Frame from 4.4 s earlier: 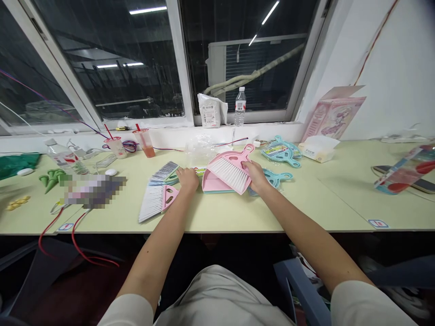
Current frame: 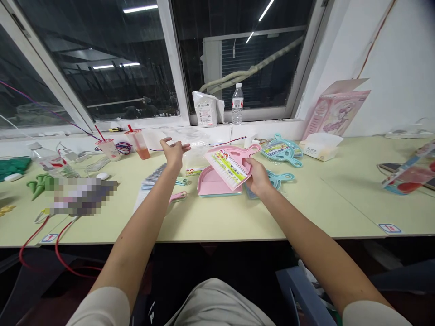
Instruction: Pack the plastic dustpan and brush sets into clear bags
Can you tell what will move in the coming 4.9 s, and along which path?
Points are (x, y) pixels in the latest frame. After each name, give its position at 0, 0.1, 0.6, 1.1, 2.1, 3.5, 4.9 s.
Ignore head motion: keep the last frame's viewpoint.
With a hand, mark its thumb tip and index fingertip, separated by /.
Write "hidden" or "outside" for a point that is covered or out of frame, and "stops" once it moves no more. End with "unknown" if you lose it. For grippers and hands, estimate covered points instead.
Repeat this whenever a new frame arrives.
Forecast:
pink dustpan and brush set: (231, 164) (235, 161) (245, 155) (215, 164) (167, 170) (212, 168) (211, 165)
yellow and white label card: (228, 166) (233, 163) (242, 158) (208, 168) (159, 172) (201, 168) (204, 165)
clear plastic bag: (194, 142) (198, 146) (209, 172) (214, 176) (221, 169) (222, 169) (219, 166)
left hand: (181, 143)/(172, 138) (190, 154)/(181, 145) (198, 177)/(199, 171) (200, 162)/(202, 162) (154, 173)/(153, 169) (196, 167)/(197, 163) (196, 154)/(191, 155)
right hand: (243, 159)/(246, 161) (247, 157)/(247, 157) (257, 154)/(259, 153) (225, 161)/(228, 161) (231, 155)/(236, 155) (234, 164)/(233, 162) (234, 167)/(235, 156)

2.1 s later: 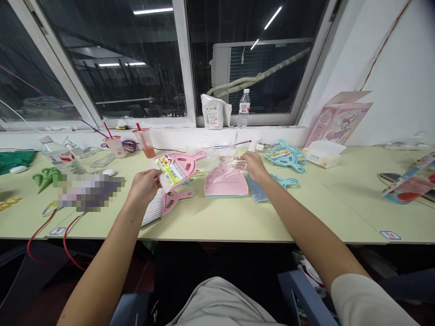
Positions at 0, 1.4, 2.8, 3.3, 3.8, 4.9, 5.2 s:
pink dustpan and brush set: (177, 168) (219, 169) (219, 166) (220, 169) (225, 169) (228, 178) (227, 180)
yellow and white label card: (169, 170) (209, 169) (212, 166) (211, 168) (217, 169) (225, 168) (226, 170)
left hand: (164, 171)/(163, 167) (205, 167)/(205, 164) (205, 155)/(200, 156) (205, 169)/(210, 164) (201, 168)/(199, 166) (212, 166)/(208, 161) (211, 166)/(209, 164)
right hand: (239, 158)/(243, 158) (241, 166)/(241, 164) (242, 169)/(243, 158) (241, 165)/(241, 161) (248, 162)/(244, 163) (248, 157)/(246, 154) (243, 166)/(244, 161)

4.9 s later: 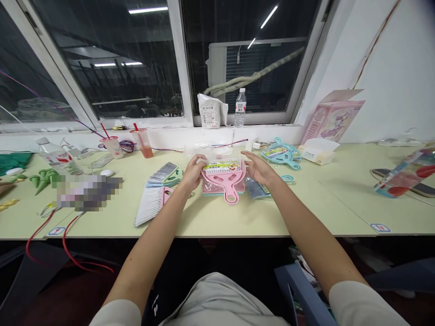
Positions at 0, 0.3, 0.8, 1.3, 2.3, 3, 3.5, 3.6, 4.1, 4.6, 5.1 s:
pink dustpan and brush set: (224, 177) (224, 179) (224, 186) (226, 186) (226, 184) (226, 185) (226, 184) (226, 184) (226, 184) (226, 181) (230, 175)
left hand: (208, 165)/(205, 160) (207, 165)/(206, 163) (214, 166)/(205, 171) (213, 167)/(211, 167) (214, 166)/(207, 165) (218, 168)/(209, 167) (216, 167)/(209, 165) (216, 167)/(209, 165) (216, 167)/(210, 164) (206, 163)/(209, 158) (209, 161)/(209, 159)
right hand: (244, 156)/(242, 153) (239, 165)/(240, 160) (234, 167)/(241, 167) (231, 166)/(238, 157) (239, 159)/(245, 164) (227, 167)/(241, 155) (233, 161)/(241, 156) (232, 162)/(241, 156) (230, 164)/(241, 155) (240, 160)/(238, 158) (250, 149)/(253, 146)

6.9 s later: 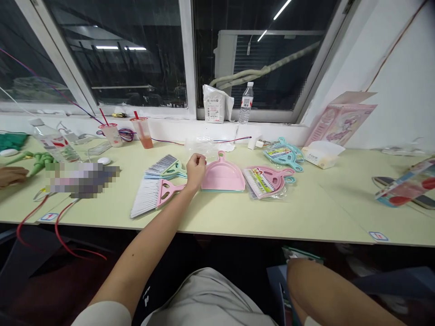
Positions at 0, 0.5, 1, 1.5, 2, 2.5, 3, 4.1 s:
pink brush with white bristles: (156, 194) (156, 194) (156, 194) (166, 192) (202, 177) (225, 171) (222, 173) (226, 165)
left hand: (203, 159)/(206, 160) (201, 158)/(204, 160) (202, 159)/(202, 162) (178, 195)/(174, 195) (208, 155)/(204, 158) (224, 151)/(221, 154) (217, 165)/(212, 171) (218, 156)/(218, 155)

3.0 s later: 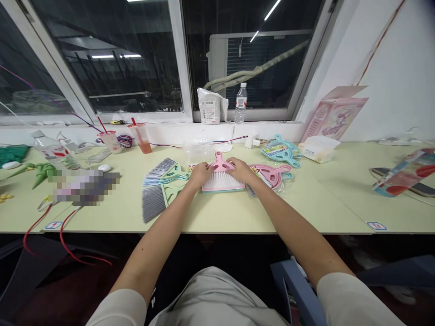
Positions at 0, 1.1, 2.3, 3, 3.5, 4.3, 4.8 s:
pink brush with white bristles: (220, 173) (223, 165) (218, 164) (219, 162) (224, 174) (223, 176) (232, 158)
pink dustpan: (222, 179) (222, 169) (219, 169) (220, 166) (224, 179) (223, 181) (232, 161)
left hand: (215, 166)/(211, 171) (214, 157)/(215, 155) (212, 157)/(213, 153) (213, 155)/(213, 152) (219, 166)/(220, 161) (221, 162)/(218, 170) (196, 169)/(196, 169)
right hand: (226, 171)/(225, 163) (229, 157)/(230, 155) (226, 156)/(225, 155) (228, 155)/(227, 155) (223, 162)/(231, 168) (221, 166)/(226, 171) (242, 152)/(245, 153)

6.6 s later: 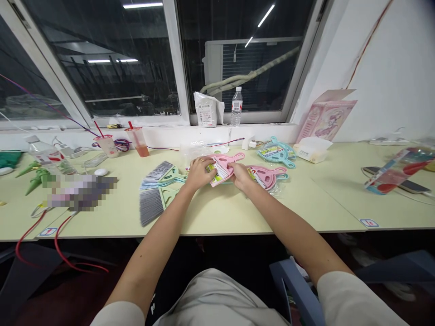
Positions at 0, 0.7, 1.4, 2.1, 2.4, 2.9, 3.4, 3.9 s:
pink brush with white bristles: (222, 166) (222, 166) (221, 165) (223, 163) (226, 161) (227, 161) (228, 159) (218, 164)
pink dustpan: (222, 168) (222, 169) (221, 167) (223, 166) (226, 164) (227, 163) (228, 160) (218, 166)
yellow and white label card: (215, 171) (216, 171) (214, 168) (217, 166) (220, 163) (221, 163) (222, 161) (208, 166)
clear plastic bag: hidden hidden (200, 152) (192, 157) (193, 159) (198, 160) (213, 171) (215, 174)
left hand: (215, 169)/(217, 163) (217, 167)/(216, 162) (189, 156)/(184, 153) (175, 157)/(173, 155) (181, 165)/(179, 157) (189, 169)/(192, 164) (201, 168)/(204, 167) (207, 160)/(207, 160)
right hand: (227, 164)/(227, 163) (228, 164)/(227, 163) (230, 161)/(230, 161) (231, 160)/(231, 159) (234, 159)/(235, 158) (235, 158)/(236, 158) (236, 158)/(237, 156) (222, 163)/(225, 160)

